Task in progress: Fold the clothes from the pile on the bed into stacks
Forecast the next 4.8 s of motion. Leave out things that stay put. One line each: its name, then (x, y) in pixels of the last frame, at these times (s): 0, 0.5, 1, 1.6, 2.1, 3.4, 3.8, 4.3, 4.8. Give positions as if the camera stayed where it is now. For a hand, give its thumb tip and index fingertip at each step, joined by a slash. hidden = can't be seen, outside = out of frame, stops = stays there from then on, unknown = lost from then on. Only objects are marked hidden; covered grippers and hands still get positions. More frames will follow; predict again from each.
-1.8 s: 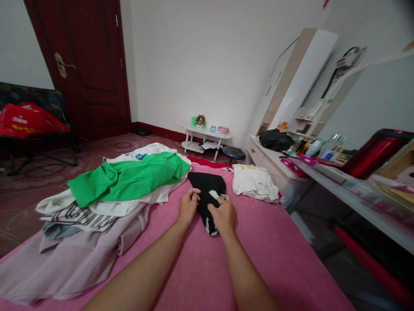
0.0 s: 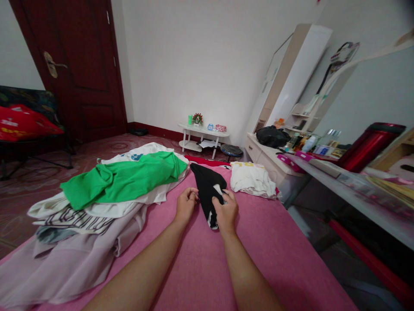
black and white folded garment: (210, 190) (249, 144) (252, 169) (246, 179) stops
green T-shirt: (125, 179) (125, 179) (125, 179) (125, 179) (125, 179) (185, 202) (215, 261) (209, 259) (235, 234)
left hand: (195, 193)/(198, 191) (196, 193)/(199, 192) (199, 194)/(203, 194) (199, 197)/(204, 196) (201, 205)/(208, 204) (203, 270)/(200, 277) (220, 241)/(225, 236) (198, 214)/(202, 199) (201, 221)/(201, 200)
right hand: (217, 197)/(216, 196) (252, 173)/(252, 174) (264, 176)/(262, 180) (232, 189)/(238, 180) (221, 203)/(227, 195) (225, 207)/(226, 201) unknown

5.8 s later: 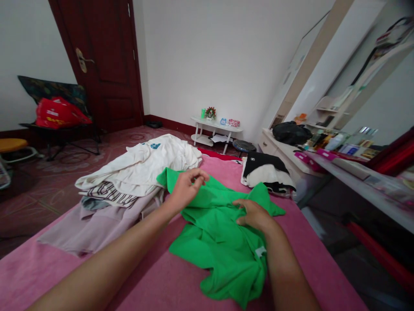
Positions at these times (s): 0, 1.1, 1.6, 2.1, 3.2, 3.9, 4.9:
green T-shirt: (221, 232) (236, 191) (221, 212) (221, 213) (216, 210) (217, 207) (214, 235)
right hand: (239, 219)/(235, 206) (352, 183)/(360, 181) (247, 202)/(255, 195) (250, 215)/(257, 209) (254, 200)/(256, 201) (258, 188)/(259, 187) (259, 193)/(257, 191)

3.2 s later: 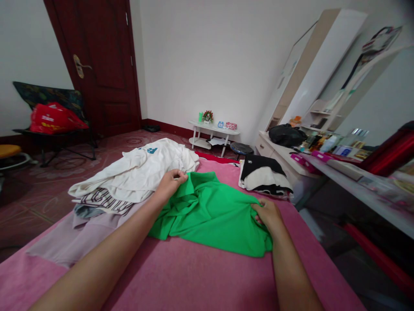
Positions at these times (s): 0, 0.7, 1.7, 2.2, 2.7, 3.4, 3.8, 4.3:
green T-shirt: (213, 214) (215, 211) (212, 241) (219, 231) (226, 222) (210, 193) (211, 195) (219, 211)
left hand: (188, 177)/(184, 180) (194, 218)/(191, 206) (217, 240)/(201, 252) unknown
right hand: (252, 203)/(254, 204) (255, 191)/(256, 190) (255, 197)/(253, 194) unknown

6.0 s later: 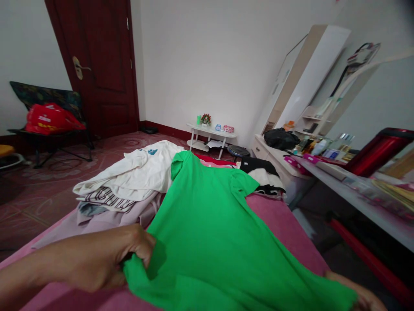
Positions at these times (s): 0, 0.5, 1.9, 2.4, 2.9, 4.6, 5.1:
green T-shirt: (213, 227) (209, 237) (210, 205) (204, 203) (196, 210) (191, 244) (212, 237)

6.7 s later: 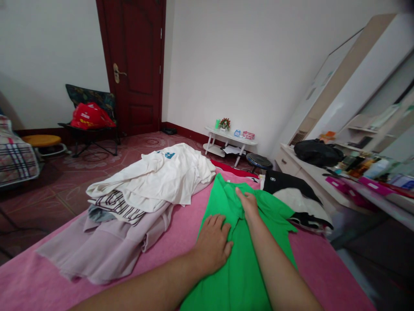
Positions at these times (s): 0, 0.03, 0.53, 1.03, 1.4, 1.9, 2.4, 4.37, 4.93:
green T-shirt: (241, 244) (241, 244) (239, 240) (238, 237) (235, 265) (235, 265) (235, 265) hidden (247, 304)
left hand: (233, 245)/(233, 228) (233, 244)/(232, 228) (233, 245)/(232, 227) (232, 243)/(232, 227) (220, 228)/(228, 221) (212, 223)/(223, 214) (238, 234)/(232, 226) (235, 226)/(239, 217) (241, 225)/(240, 211)
right hand: (239, 190)/(241, 191) (238, 189)/(241, 190) (243, 189)/(239, 182) (233, 183)/(232, 181) (223, 197)/(223, 188) (228, 268)/(212, 247) outside unknown

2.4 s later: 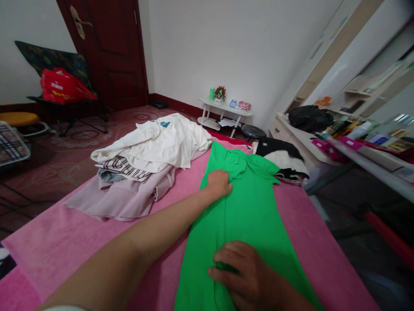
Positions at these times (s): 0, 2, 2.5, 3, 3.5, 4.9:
green T-shirt: (238, 220) hidden (238, 225) (236, 223) (229, 203) (229, 203)
left hand: (232, 185)/(227, 180) (230, 180)/(233, 174) (235, 178)/(235, 169) (241, 166)/(241, 165) (228, 160)/(230, 157) (222, 161)/(222, 154)

